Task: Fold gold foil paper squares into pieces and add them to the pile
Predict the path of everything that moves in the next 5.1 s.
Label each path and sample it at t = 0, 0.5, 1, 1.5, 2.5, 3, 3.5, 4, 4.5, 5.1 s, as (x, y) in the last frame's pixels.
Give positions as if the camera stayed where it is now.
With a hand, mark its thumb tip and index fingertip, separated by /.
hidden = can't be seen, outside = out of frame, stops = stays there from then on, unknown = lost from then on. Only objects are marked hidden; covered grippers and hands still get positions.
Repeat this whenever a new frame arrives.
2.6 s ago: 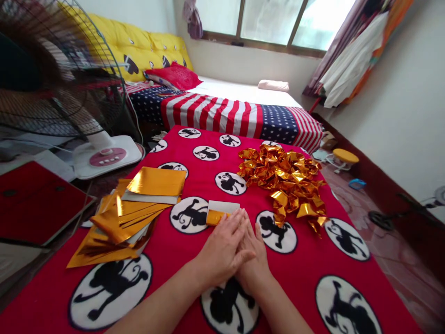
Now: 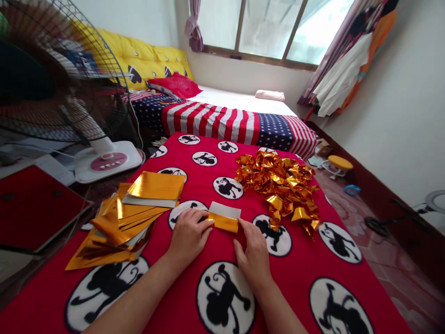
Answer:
left hand: (210, 226)/(216, 224) (223, 231)/(227, 229) (212, 231)/(221, 232) (217, 230)/(222, 231) (215, 227)/(217, 229) (216, 227)/(217, 229) (213, 222)/(217, 223) (213, 219)/(210, 217) (211, 215)/(208, 214) (208, 212)/(208, 203)
right hand: (241, 240)/(239, 220) (242, 241)/(242, 222) (237, 244)/(229, 237) (230, 243)/(227, 232) (232, 235)/(230, 236) (225, 229)/(226, 234) (224, 233)/(222, 234) (233, 226)/(230, 223) (231, 228)/(230, 216) (231, 233)/(227, 217)

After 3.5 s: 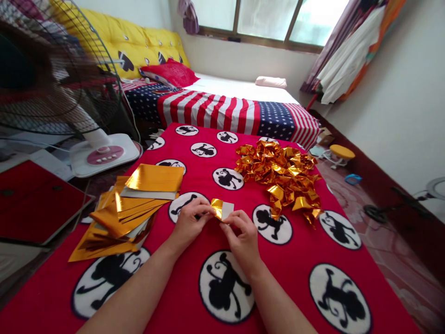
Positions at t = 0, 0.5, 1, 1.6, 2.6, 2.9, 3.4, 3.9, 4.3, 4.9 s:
left hand: (213, 213)/(217, 214) (213, 209)/(211, 208) (211, 206)/(208, 205) (207, 203)/(207, 194) (222, 194)/(219, 189) (216, 192)/(212, 187) (213, 190)/(205, 180) (215, 192)/(215, 190) (217, 200)/(218, 193) (216, 195)/(217, 199)
right hand: (224, 224)/(223, 225) (234, 216)/(230, 213) (231, 218)/(230, 207) (231, 223)/(228, 207) (237, 200)/(235, 200) (244, 198)/(249, 192) (241, 197)/(248, 190) (242, 198)/(241, 198) (240, 202)/(239, 196) (241, 199)/(238, 204)

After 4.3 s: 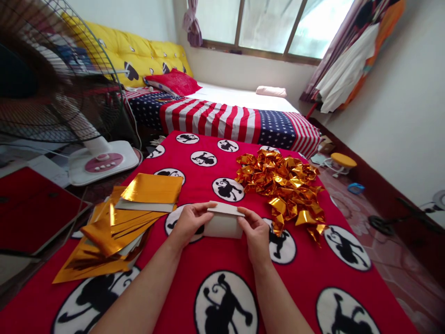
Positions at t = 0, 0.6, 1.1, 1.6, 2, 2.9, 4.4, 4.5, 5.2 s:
left hand: (216, 214)/(217, 205) (215, 208)/(216, 212) (217, 210)/(219, 210) (215, 213)/(218, 208) (210, 206)/(217, 206) (213, 206)/(218, 207) (217, 212)/(217, 211) (218, 213)/(218, 211) (219, 215)/(221, 213)
right hand: (240, 216)/(239, 209) (241, 213)/(239, 218) (241, 215)/(244, 207) (243, 215)/(245, 209) (246, 214)/(245, 209) (246, 213)/(242, 211) (243, 218)/(239, 217) (239, 218)/(238, 216) (238, 218)/(236, 213)

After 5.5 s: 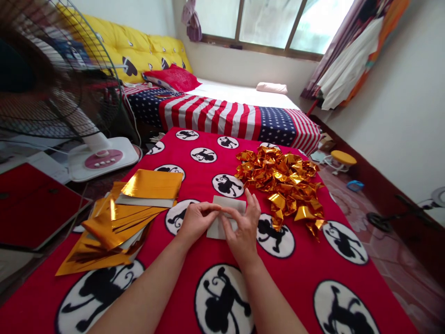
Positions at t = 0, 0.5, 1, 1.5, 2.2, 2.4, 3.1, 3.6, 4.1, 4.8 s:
left hand: (219, 212)/(222, 209) (214, 209)/(218, 207) (209, 213)/(215, 217) (204, 229)/(216, 215) (206, 225)/(217, 224) (208, 227)/(214, 228) (206, 219)/(207, 223) (206, 219)/(205, 223) (205, 219)/(205, 223) (206, 215)/(204, 220)
right hand: (228, 216)/(224, 209) (238, 219)/(231, 215) (241, 223)/(233, 217) (247, 233)/(236, 211) (236, 229)/(227, 228) (234, 230)/(228, 229) (236, 222)/(236, 226) stops

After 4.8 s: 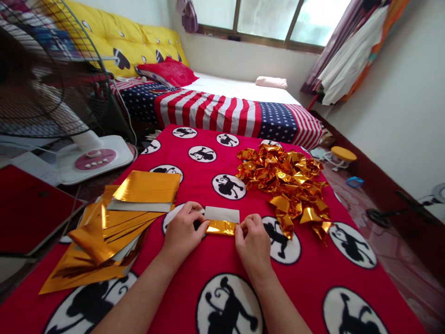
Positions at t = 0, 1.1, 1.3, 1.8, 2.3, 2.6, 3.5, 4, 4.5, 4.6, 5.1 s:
left hand: (206, 220)/(204, 225) (207, 223)/(214, 226) (216, 221)/(213, 227) (213, 225)/(213, 226) (213, 228)/(213, 224) (214, 227)/(212, 224) (213, 227)/(212, 224) (237, 252)/(235, 223) (212, 225)/(203, 205) (212, 227)/(205, 208) (211, 222)/(206, 219)
right hand: (242, 226)/(241, 232) (242, 226)/(238, 227) (233, 221)/(238, 225) (236, 228)/(237, 225) (245, 231)/(237, 226) (246, 229)/(238, 227) (222, 254)/(231, 221) (229, 249)/(231, 221) (225, 249)/(231, 220) (226, 249)/(232, 220) (238, 215)/(242, 205)

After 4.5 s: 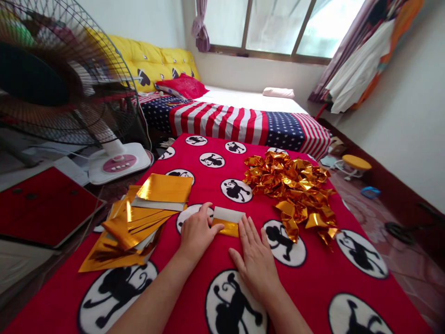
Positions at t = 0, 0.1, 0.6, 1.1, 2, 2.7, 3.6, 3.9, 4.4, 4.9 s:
left hand: (221, 225)/(213, 206) (221, 226)/(214, 209) (220, 221)/(216, 218) (219, 215)/(215, 222) (216, 219)/(211, 227) (223, 224)/(225, 224) (224, 225)/(225, 224) (226, 226)/(230, 223) (246, 271)/(242, 226) (225, 256)/(226, 223)
right hand: (233, 247)/(239, 221) (233, 247)/(239, 221) (245, 216)/(249, 207) (243, 220)/(244, 226) (244, 224)/(241, 230) (245, 226)/(245, 229) (215, 261)/(234, 227) (223, 259)/(237, 228) (230, 257)/(237, 229) (234, 251)/(242, 223)

